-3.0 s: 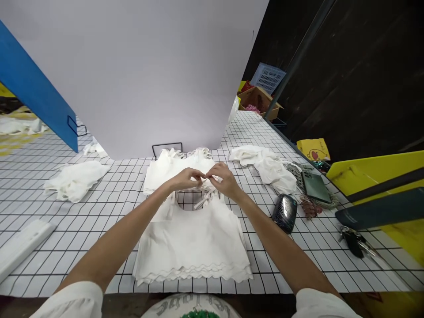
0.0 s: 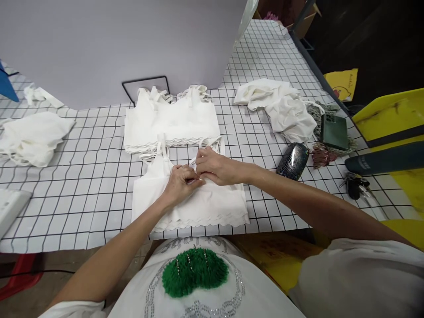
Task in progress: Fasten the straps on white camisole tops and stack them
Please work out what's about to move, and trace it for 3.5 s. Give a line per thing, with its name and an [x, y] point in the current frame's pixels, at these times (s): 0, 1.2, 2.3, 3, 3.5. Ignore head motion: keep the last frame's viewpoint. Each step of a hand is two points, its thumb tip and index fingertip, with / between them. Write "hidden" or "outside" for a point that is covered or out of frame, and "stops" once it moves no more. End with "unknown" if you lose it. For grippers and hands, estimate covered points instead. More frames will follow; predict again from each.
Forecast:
small stack of white camisole tops: [191, 197] [189, 196] [189, 204] [158, 52] [169, 113]
left hand: [206, 180]/[200, 185] [143, 210]/[135, 188] [153, 198]/[149, 191] [113, 70]/[110, 63] [137, 117]/[128, 110]
right hand: [200, 174]/[205, 182] [245, 199]/[246, 183] [226, 192]/[227, 187] [213, 60]/[212, 59] [206, 113]/[208, 112]

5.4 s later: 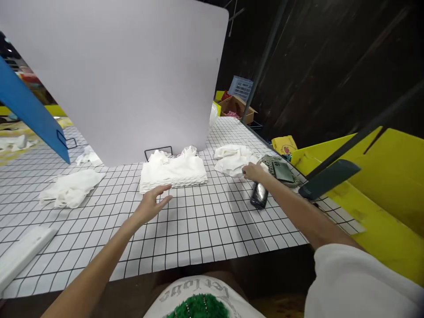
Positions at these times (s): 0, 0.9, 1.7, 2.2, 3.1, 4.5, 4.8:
white camisole top: hidden [233, 171] [190, 227] [184, 220] [205, 216] [200, 216] [179, 207]
left hand: [171, 192]/[170, 184] [207, 177]/[203, 162] [176, 213]/[171, 202] [173, 201]/[173, 207] [217, 217]/[216, 232] [182, 193]/[185, 201] [160, 181]/[163, 184]

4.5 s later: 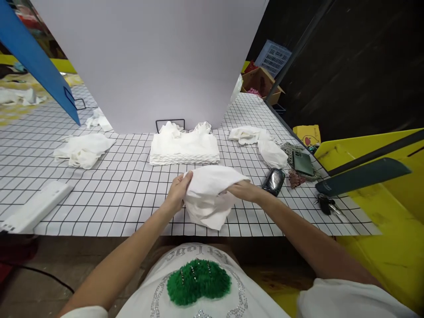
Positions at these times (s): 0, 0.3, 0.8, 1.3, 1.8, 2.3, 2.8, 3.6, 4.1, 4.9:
white camisole top: [211, 194] [190, 183] [219, 171] [218, 140] [207, 133] [204, 121] [205, 98] [193, 188] [195, 203] [198, 205]
left hand: [194, 170]/[196, 178] [171, 154]/[174, 158] [201, 160]/[203, 160] [163, 122]/[163, 123] [149, 114]/[151, 131] [84, 37]/[100, 96] [137, 64]/[134, 70] [150, 205]/[157, 206] [163, 217]/[167, 207] [173, 163]/[171, 162]

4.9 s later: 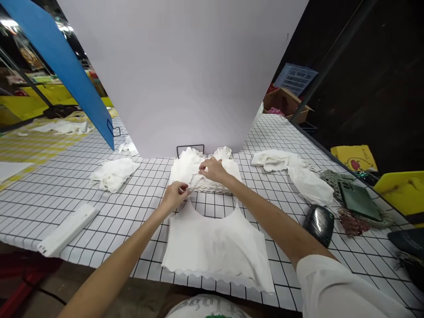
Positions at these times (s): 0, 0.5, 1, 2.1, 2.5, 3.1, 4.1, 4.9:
left hand: [191, 192]/[189, 190] [186, 176]/[191, 179] [195, 208]/[195, 207] [197, 228]/[195, 225] [198, 227]/[198, 228] [198, 226]/[198, 229] [192, 227]/[189, 228] [190, 245]/[194, 221]
right hand: [200, 172]/[201, 173] [192, 174]/[189, 178] [197, 206]/[190, 197] [202, 218]/[202, 222] [200, 220]/[200, 225] [200, 221]/[200, 226] [187, 181]/[193, 186] [241, 226]/[237, 208]

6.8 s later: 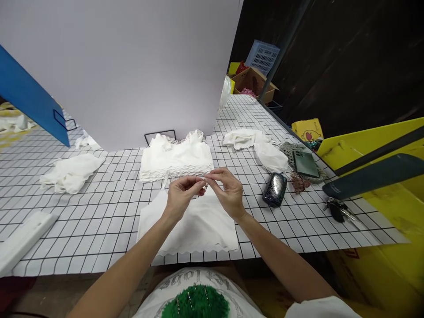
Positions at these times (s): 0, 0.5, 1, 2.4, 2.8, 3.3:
left hand: [208, 182]/[204, 181] [204, 179]/[201, 183] [207, 180]/[202, 185] [203, 208]/[205, 210] stops
right hand: [207, 179]/[204, 178] [197, 191]/[194, 183] [204, 184]/[204, 184] [208, 203]/[207, 207] stops

